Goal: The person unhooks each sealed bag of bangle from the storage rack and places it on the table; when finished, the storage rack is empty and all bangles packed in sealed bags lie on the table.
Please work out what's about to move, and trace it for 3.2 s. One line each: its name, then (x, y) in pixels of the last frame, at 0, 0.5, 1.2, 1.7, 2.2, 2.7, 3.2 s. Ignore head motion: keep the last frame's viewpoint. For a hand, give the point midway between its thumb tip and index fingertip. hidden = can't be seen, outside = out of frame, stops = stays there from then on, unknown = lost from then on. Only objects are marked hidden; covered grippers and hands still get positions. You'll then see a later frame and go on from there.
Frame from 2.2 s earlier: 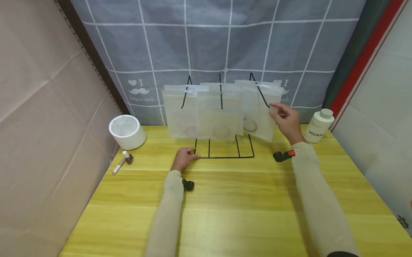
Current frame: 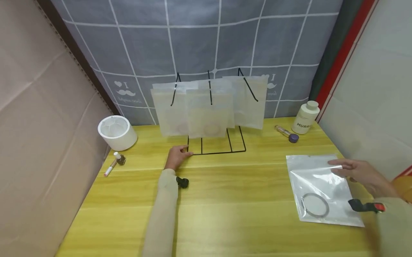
sealed bag with pale bangle: (248, 103) (248, 103) (248, 103) (248, 103) (247, 104) (251, 112) (255, 122)
right hand: (331, 168) (334, 169) (308, 139) (265, 99) (256, 94) (262, 101) (269, 111)

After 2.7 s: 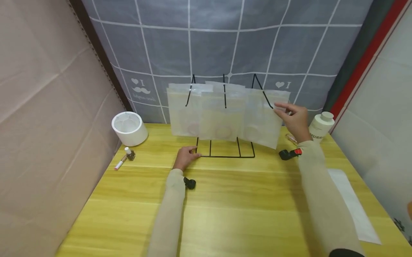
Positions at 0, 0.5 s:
sealed bag with pale bangle: (263, 118) (268, 127)
right hand: (277, 106) (284, 117)

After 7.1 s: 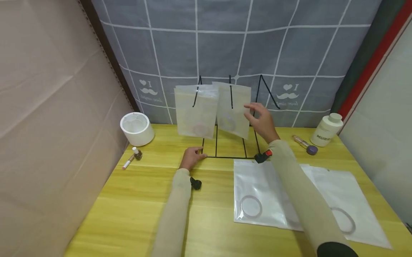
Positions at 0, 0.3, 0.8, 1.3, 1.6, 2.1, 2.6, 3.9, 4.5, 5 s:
sealed bag with blue-gray bangle: (233, 110) (231, 112) (231, 119) (232, 138) (234, 147) (228, 193) (214, 194) stops
left hand: (205, 152) (205, 152) (205, 153) (205, 154) (204, 153) (204, 153) (204, 153) (204, 153) (202, 152) (176, 111)
right hand: (245, 109) (241, 104) (242, 107) (248, 123) (252, 134) (242, 171) (230, 178) (241, 165) (257, 155) (257, 156)

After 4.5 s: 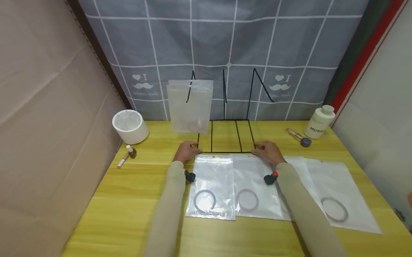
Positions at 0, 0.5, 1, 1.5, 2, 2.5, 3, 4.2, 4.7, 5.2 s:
sealed bag with pink bangle: (190, 109) (190, 109) (192, 111) (189, 118) (186, 126) (182, 142) (184, 181) (183, 186) stops
sealed bag with lavender bangle: hidden hidden hidden (192, 91) (192, 91) (192, 91) (192, 91) (192, 91) (192, 91) (200, 112)
left hand: (199, 147) (172, 106) (176, 103) (175, 106) (171, 114) (165, 129) (174, 161) (173, 162) (170, 109) (179, 98)

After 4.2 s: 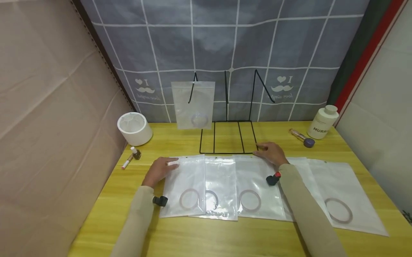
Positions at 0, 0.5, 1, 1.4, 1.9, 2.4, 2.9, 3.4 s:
sealed bag with lavender bangle: (194, 106) (194, 106) (196, 108) (195, 113) (190, 126) (185, 135) (177, 169) (153, 195)
left hand: (177, 163) (173, 110) (182, 99) (181, 102) (175, 113) (170, 120) (159, 152) (141, 177)

